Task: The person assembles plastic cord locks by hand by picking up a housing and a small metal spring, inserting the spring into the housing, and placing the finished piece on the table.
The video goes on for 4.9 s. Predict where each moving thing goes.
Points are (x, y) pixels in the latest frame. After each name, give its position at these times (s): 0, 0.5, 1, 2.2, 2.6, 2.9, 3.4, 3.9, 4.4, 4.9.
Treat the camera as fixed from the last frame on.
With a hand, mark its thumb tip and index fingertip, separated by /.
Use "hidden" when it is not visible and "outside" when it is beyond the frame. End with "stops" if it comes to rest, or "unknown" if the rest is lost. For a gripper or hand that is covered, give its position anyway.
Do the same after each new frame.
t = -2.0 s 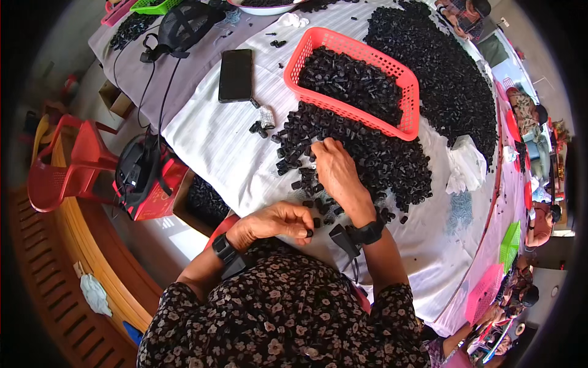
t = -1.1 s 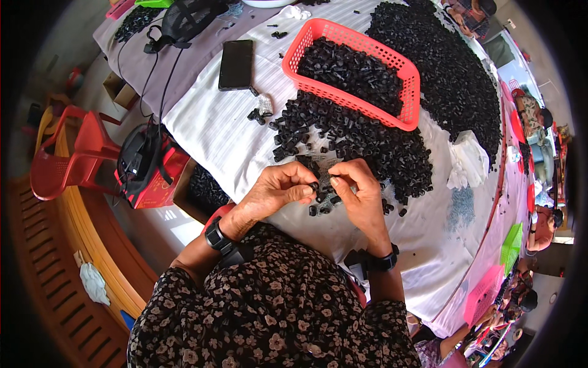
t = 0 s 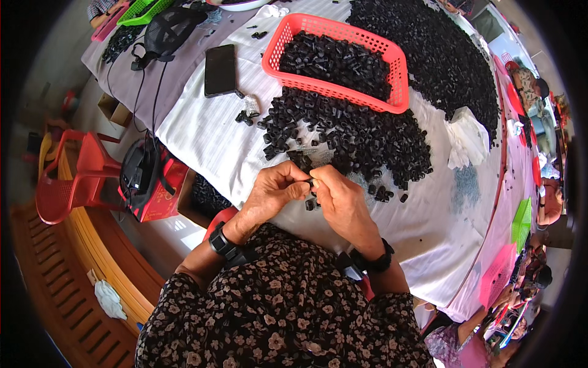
black plastic cord lock housing: (310, 182) (312, 182) (314, 182) hidden hidden hidden (268, 134) (228, 114) (222, 114) (228, 112)
left hand: (309, 188)/(308, 185) (308, 184)/(306, 185) (312, 182)/(311, 183) (312, 186)/(312, 186) (306, 191)/(304, 191) (307, 190)/(307, 189) (263, 136)/(271, 127) (234, 118)/(229, 109) (228, 120)/(222, 108) (226, 123)/(224, 113)
right hand: (321, 185)/(320, 178) (312, 190)/(312, 179) (323, 183)/(320, 175) (314, 195)/(313, 175) (309, 196)/(310, 192) (309, 197)/(307, 189) (363, 183)/(363, 178) (326, 157)/(328, 158) (328, 154)/(327, 147) (349, 159)/(348, 150)

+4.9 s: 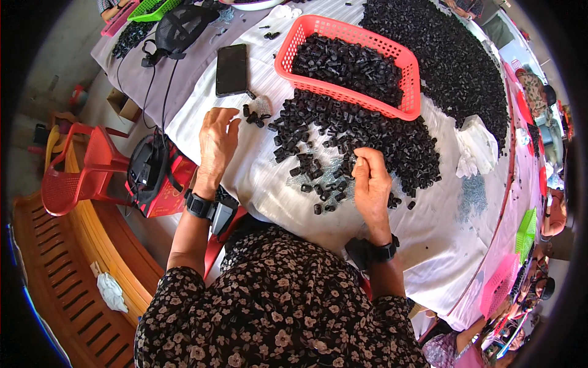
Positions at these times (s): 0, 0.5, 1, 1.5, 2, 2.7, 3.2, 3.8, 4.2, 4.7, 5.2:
small metal spring: hidden (349, 164) (352, 166) (351, 165) (331, 180) (345, 170) (347, 168) (346, 170) (351, 172) stops
left hand: (237, 123)/(235, 113) (245, 111)/(247, 104) (243, 115)/(243, 107) (306, 75)/(304, 54) (328, 183)/(326, 184) (297, 142)/(299, 132) (319, 143)/(318, 138) (327, 146)/(325, 140) (328, 168)/(333, 166) (323, 149)/(331, 143) (330, 161)/(334, 154)
right hand: (359, 164)/(359, 155) (358, 166)/(357, 160) (357, 166)/(357, 161) (356, 165)/(356, 163) (335, 179)/(337, 180) (348, 175)/(351, 173) (351, 171)/(351, 169) (349, 172)/(350, 170) (356, 172)/(357, 167) stops

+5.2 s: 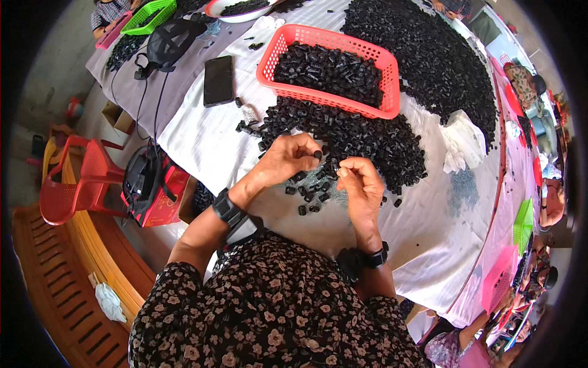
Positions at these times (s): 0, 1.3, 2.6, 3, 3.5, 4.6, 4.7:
black plastic cord lock housing: (318, 155) (302, 199) (291, 181) (288, 177) (297, 181) stops
left hand: (314, 163)/(317, 157) (301, 203)/(301, 198) (289, 187)/(294, 181) (286, 183)/(291, 175) (297, 186)/(299, 179) stops
right hand: (342, 170)/(343, 165) (310, 196)/(315, 194) (302, 155)/(296, 148) (311, 150)/(307, 143) (310, 172)/(306, 168) (315, 178)/(310, 169) (318, 177)/(314, 168)

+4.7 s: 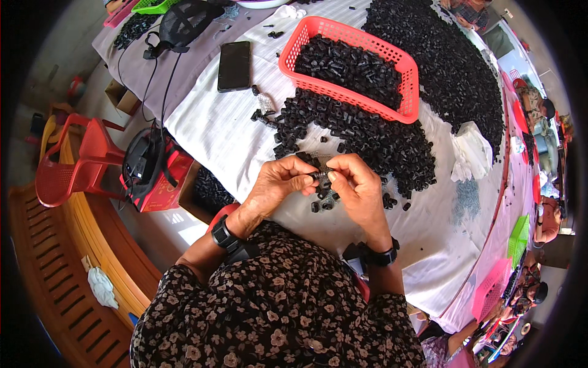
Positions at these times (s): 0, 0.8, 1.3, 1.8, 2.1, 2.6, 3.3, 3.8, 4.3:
black plastic cord lock housing: (315, 175) (317, 178) (318, 179) (314, 181) hidden hidden hidden (240, 107) (241, 109)
left hand: (310, 179)/(314, 174) (316, 183)/(320, 178) (316, 182)/(319, 177) (311, 184)/(311, 181) (310, 182)/(309, 181) (311, 182)/(311, 183) (308, 173)/(307, 174) (238, 111)/(235, 107) (247, 126)/(247, 117)
right hand: (334, 175)/(331, 165) (323, 177)/(327, 170) (330, 178)/(328, 170) (325, 183)/(325, 177) (317, 190)/(317, 182) (315, 192)/(316, 179) (308, 184)/(317, 171) (354, 203)/(354, 201) (329, 218)/(329, 214)

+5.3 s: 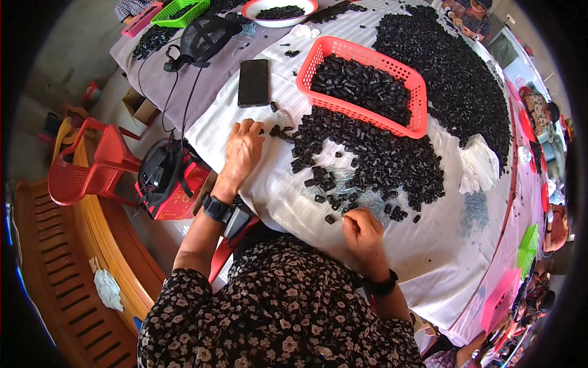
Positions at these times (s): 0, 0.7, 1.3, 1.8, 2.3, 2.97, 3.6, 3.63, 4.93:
black plastic cord lock housing: hidden hidden (325, 197) (348, 207) (348, 208) (349, 207) (343, 212) (343, 211) (336, 209)
small metal spring: hidden (348, 218) (355, 210) (353, 208) (352, 207) (363, 208) (351, 211) (351, 211) hidden
left hand: (262, 141)/(263, 133) (303, 120)/(306, 106) (317, 202)/(324, 192) (345, 212)/(346, 204) (345, 212)/(344, 205) (348, 213)/(352, 202) (342, 218)/(346, 210) (342, 218)/(345, 209) (333, 212)/(339, 206)
right hand: (346, 218)/(348, 216) (354, 220)/(352, 214) (359, 214)/(358, 207) (356, 211)/(356, 204) (356, 209)/(357, 203) (371, 209)/(376, 200) (356, 214)/(361, 199) (356, 214)/(360, 199) (343, 207)/(348, 196)

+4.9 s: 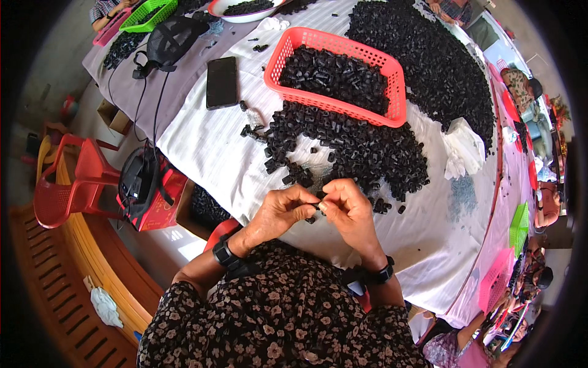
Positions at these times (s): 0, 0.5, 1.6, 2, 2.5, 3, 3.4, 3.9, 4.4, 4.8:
black plastic cord lock housing: (316, 206) (315, 214) (302, 194) (301, 189) (306, 188) (308, 191) (308, 191) hidden hidden hidden
left hand: (313, 209)/(319, 203) (314, 216)/(319, 210) (297, 196)/(302, 193) (297, 191)/(301, 188) (303, 191)/(306, 187) (306, 195)/(308, 190) (306, 196)/(305, 193) (303, 196)/(298, 195) (302, 198)/(301, 199) (303, 197)/(303, 199)
right hand: (323, 204)/(327, 191) (322, 211)/(325, 206) (318, 152)/(314, 145) (320, 159)/(319, 157) (320, 184)/(317, 179) (318, 188)/(315, 185) (318, 193)/(314, 182) (315, 199)/(310, 191) (308, 206)/(307, 190) (305, 202)/(304, 189)

